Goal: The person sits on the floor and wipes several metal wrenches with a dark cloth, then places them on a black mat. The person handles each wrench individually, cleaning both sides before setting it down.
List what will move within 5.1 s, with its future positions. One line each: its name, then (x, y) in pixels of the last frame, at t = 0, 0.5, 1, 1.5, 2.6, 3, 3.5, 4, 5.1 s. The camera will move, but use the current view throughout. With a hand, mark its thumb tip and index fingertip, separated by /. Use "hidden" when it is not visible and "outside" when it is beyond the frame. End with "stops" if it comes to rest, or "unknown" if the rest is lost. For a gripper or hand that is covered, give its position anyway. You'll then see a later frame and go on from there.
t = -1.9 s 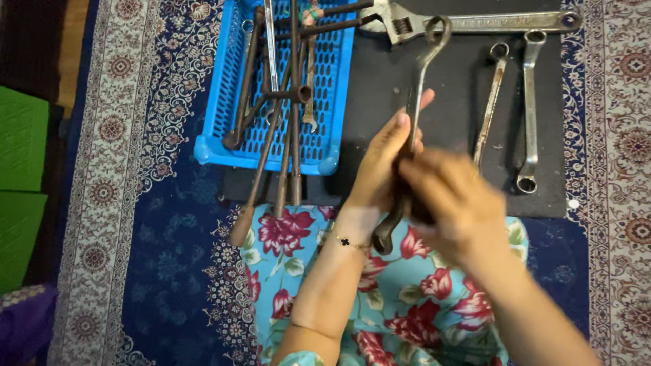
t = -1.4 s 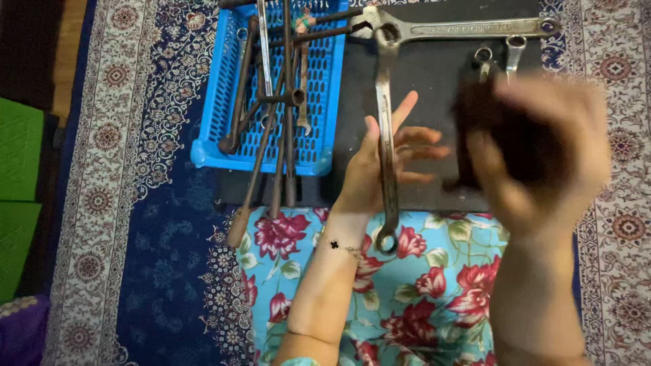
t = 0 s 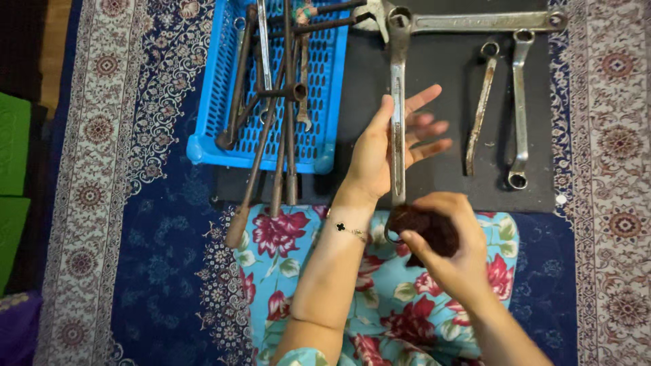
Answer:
large offset ring wrench: (398, 127) (399, 135) (400, 139) (401, 169) (426, 126) (420, 113) (421, 114) (412, 114) (406, 108)
dark brown cloth: (427, 230) (427, 248) (428, 182) (445, 102) (465, 10) (446, 144) (412, 174) (422, 134) (420, 240)
left hand: (383, 97)/(430, 90) (392, 107)/(413, 122) (387, 98)/(411, 112) (392, 119)/(417, 141) (401, 172)/(430, 158) (372, 172)/(414, 158) (377, 174)/(423, 153) (359, 163)/(414, 145) (397, 147)/(412, 128)
right hand: (400, 239)/(412, 207) (406, 249)/(417, 211) (415, 175)/(421, 160) (428, 93)/(426, 48) outside (432, 149)/(424, 126) (409, 153)/(404, 133) (409, 122)/(410, 100) (411, 231)/(412, 217)

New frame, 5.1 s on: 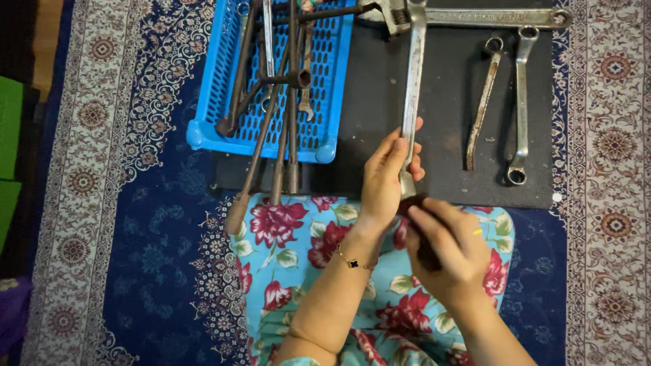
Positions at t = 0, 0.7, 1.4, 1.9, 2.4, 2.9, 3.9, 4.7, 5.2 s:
large offset ring wrench: (411, 102) (426, 116) (430, 117) (440, 115) (426, 114) (433, 110) (412, 106) (426, 115) (449, 115)
dark brown cloth: (422, 234) (467, 102) (484, 50) (501, 41) (474, 126) (431, 149) (432, 240) (470, 92) (505, 51)
left hand: (400, 141)/(416, 122) (407, 164)/(424, 150) (407, 161)/(436, 157) (395, 170)/(444, 175) (384, 167)/(439, 166) (376, 168)/(430, 147) (402, 134)/(428, 131) (392, 151)/(421, 166) (406, 161)/(430, 187)
right hand: (413, 225)/(415, 211) (446, 87)/(447, 72) (449, 40)/(480, 1) (487, 48)/(504, 12) (462, 121)/(453, 94) (411, 158)/(418, 122) (412, 230)/(419, 209) (461, 84)/(462, 61) (475, 47)/outside

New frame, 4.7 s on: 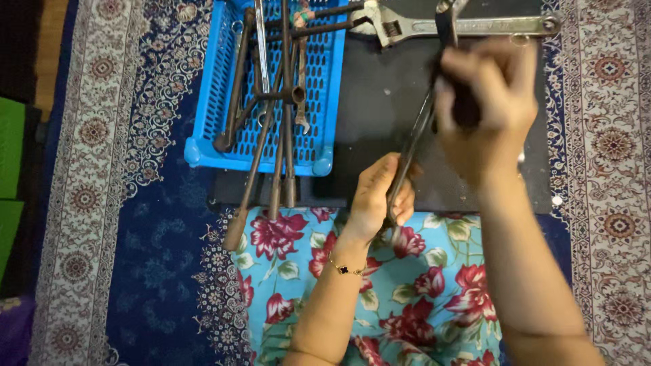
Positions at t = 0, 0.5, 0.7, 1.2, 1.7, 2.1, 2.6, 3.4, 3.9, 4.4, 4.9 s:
large offset ring wrench: (421, 122) (443, 121) (444, 120) (408, 111) (450, 113) (416, 104) (412, 110) (413, 113) (432, 125) (429, 135) (400, 115)
dark brown cloth: (463, 100) (496, 59) (497, 44) (428, 178) (491, 72) (427, 143) (419, 156) (449, 172) (441, 131) (477, 48) (431, 202)
left hand: (389, 158)/(418, 172) (402, 168)/(427, 193) (410, 171)/(439, 170) (367, 156)/(410, 165) (412, 178)/(433, 177) (379, 173)/(419, 175) (367, 167)/(411, 173) (374, 176)/(411, 183) (418, 190)/(418, 192) (415, 196)/(434, 214) (363, 170)/(411, 185)
right hand: (453, 91)/(453, 70) (466, 56)/(511, 3) (461, 33)/outside (412, 177)/(422, 156) (490, 26)/outside (414, 139)/(417, 107) (407, 151)/(413, 134) (422, 164)/(431, 141) (433, 110)/(435, 88) (454, 29)/(493, 20) (418, 197)/(416, 171)

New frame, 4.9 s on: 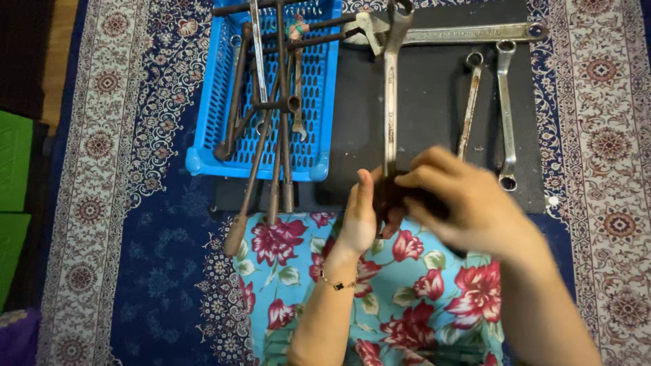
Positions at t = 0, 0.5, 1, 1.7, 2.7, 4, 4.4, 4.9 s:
large offset ring wrench: (391, 120) (398, 114) (388, 112) (397, 117) (411, 132) (430, 127) (395, 120) (412, 121)
dark brown cloth: (422, 201) (419, 168) (413, 231) (430, 229) (486, 67) (430, 160) (431, 157) (434, 99)
left hand: (356, 174)/(405, 187) (380, 157)/(414, 171) (391, 154)/(416, 158) (400, 162)/(418, 175) (373, 175)/(400, 212) (384, 167)/(400, 211) (396, 176)/(407, 189) (377, 178)/(412, 188)
right hand: (410, 198)/(406, 172) (409, 167)/(407, 146) (400, 229)/(399, 209) (415, 229)/(414, 212) (476, 56)/(475, 35) (425, 138)/(421, 117) (411, 143)/(426, 118) (423, 92)/(425, 81)

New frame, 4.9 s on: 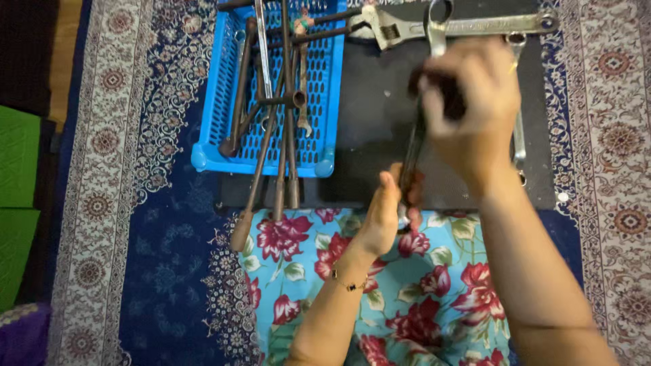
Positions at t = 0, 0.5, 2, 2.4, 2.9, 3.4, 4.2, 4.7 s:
large offset ring wrench: (420, 117) (435, 113) (445, 118) (418, 103) (395, 105) (414, 108) (574, 126) (547, 110)
dark brown cloth: (444, 94) (510, 31) (490, 21) (412, 153) (427, 232) (442, 228) (586, 193) (568, 169)
medium offset ring wrench: (519, 122) (519, 122) (519, 122) (519, 122) (519, 122) (519, 122) (519, 122) (543, 102)
left hand: (383, 176)/(419, 186) (380, 182)/(428, 187) (392, 195)/(436, 205) (367, 179)/(418, 165) (405, 155)/(415, 164) (432, 170)/(435, 175) (572, 197)/(540, 198) (530, 124)/(524, 95)
right hand: (432, 87)/(434, 75) (499, 34)/(503, 15) (485, 18)/outside (402, 156)/(407, 147) (417, 219)/(424, 209) (420, 224)/(432, 203) (558, 149)/(553, 151) (546, 118)/(538, 120)

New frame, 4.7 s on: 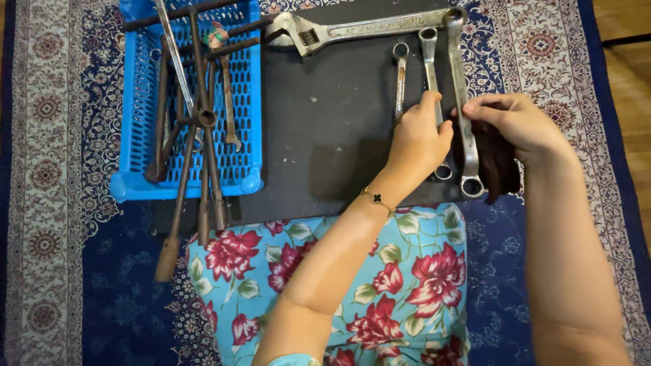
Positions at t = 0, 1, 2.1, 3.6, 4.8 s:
large offset ring wrench: (462, 104) (450, 110) stops
dark brown cloth: (494, 158) (483, 169) (401, 206) (332, 165) (331, 160)
rusty single-ring wrench: (400, 97) (400, 97) (386, 119) (393, 102) (393, 102)
left hand: (450, 119)/(439, 92) (445, 129)/(429, 102) (391, 111)/(379, 98) (246, 185)/(229, 162) unknown
right hand: (468, 110)/(463, 112) (455, 117)/(457, 111) (393, 165)/(397, 156) (318, 159)/(327, 139) (317, 159)/(337, 132)

